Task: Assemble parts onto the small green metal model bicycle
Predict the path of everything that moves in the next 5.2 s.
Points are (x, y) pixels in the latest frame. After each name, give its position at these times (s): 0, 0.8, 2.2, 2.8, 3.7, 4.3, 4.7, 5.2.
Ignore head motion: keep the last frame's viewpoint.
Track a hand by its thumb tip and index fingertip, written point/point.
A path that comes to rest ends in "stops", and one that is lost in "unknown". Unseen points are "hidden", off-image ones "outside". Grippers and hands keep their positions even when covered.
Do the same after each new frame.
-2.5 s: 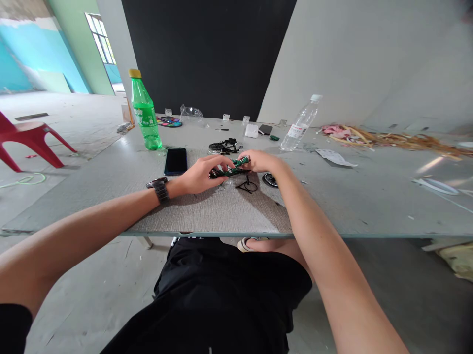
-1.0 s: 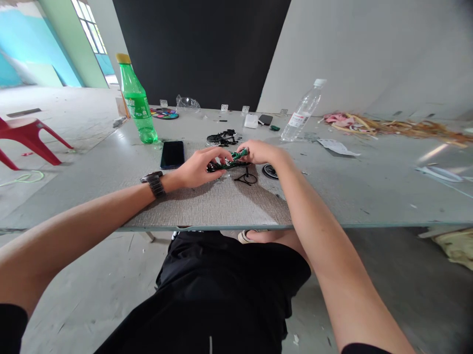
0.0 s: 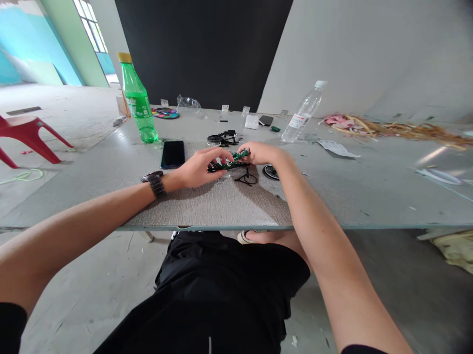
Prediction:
left hand: (224, 171)/(232, 162) (224, 171)/(231, 163) (223, 172)/(223, 171) (223, 167)/(221, 170) (221, 161)/(221, 163) (216, 155)/(220, 158) stops
right hand: (241, 161)/(241, 162) (239, 163)/(239, 162) (240, 165)/(236, 164) (238, 165)/(234, 164) (234, 158)/(227, 156) (235, 146)/(226, 151) (235, 146)/(227, 152) (235, 158)/(225, 152)

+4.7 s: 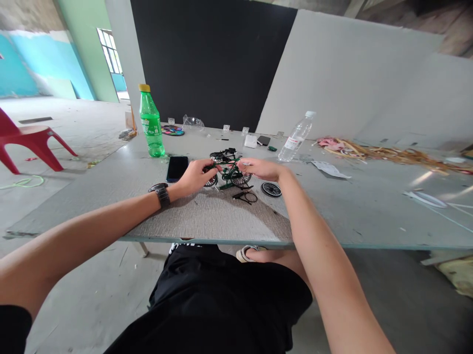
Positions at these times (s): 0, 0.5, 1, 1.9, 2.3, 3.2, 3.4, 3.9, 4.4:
green model bicycle frame: (231, 174) (229, 176) (229, 175) (226, 162) (226, 165) (225, 160) (225, 161) (248, 139) (260, 151)
left hand: (216, 169)/(219, 172) (217, 168)/(219, 172) (215, 169)/(218, 172) (212, 162)/(215, 164) (215, 164)/(217, 167) (214, 160)/(213, 163) (214, 160)/(213, 164) (218, 170)/(215, 157) (224, 189)/(223, 177)
right hand: (235, 164)/(228, 169) (235, 174)/(225, 168) (234, 179)/(225, 175) (241, 148)/(236, 154) (240, 172)/(238, 170) (231, 169)/(229, 160) (230, 170)/(229, 161) (251, 147)/(258, 144) (259, 160)/(270, 154)

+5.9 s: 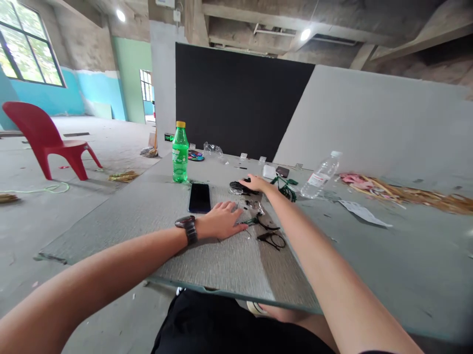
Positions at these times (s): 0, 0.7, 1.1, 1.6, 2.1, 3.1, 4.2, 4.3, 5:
black model bicycle parts bundle: (243, 187) (243, 196) (243, 201) (250, 207) (251, 209) stops
left hand: (248, 226)/(244, 212) (250, 225)/(240, 200) (251, 225)/(240, 198) (249, 227)/(241, 207) (247, 225)/(245, 209) (249, 225)/(248, 210) (250, 223)/(246, 203) (251, 224)/(244, 204) (249, 224)/(241, 205)
right hand: (239, 181)/(248, 176) (242, 191)/(239, 190) (235, 186)/(229, 193) (250, 197)/(245, 196) (249, 198)/(244, 197) (248, 197)/(245, 197) (250, 197)/(245, 197) (250, 197)/(245, 198) (264, 196)/(256, 196)

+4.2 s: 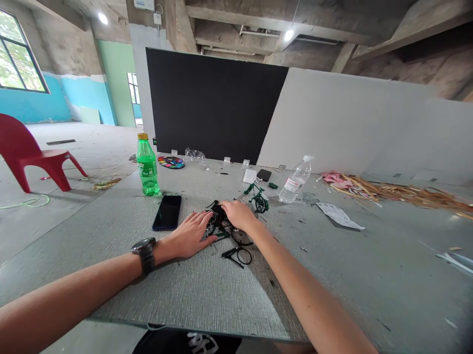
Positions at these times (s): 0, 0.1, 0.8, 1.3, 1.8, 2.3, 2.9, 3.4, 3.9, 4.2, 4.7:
right hand: (223, 207)/(219, 205) (222, 206)/(220, 206) (235, 205)/(228, 205) (223, 229)/(221, 211) (227, 218)/(225, 210) (221, 226)/(217, 210) (226, 221)/(220, 213) (226, 220)/(221, 206) (228, 218)/(223, 214) stops

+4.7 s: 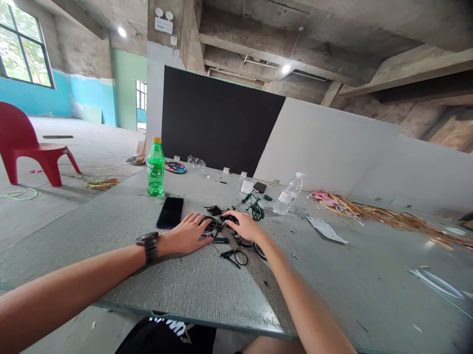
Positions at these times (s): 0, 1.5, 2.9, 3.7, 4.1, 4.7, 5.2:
right hand: (226, 221)/(221, 216) (225, 220)/(226, 223) stops

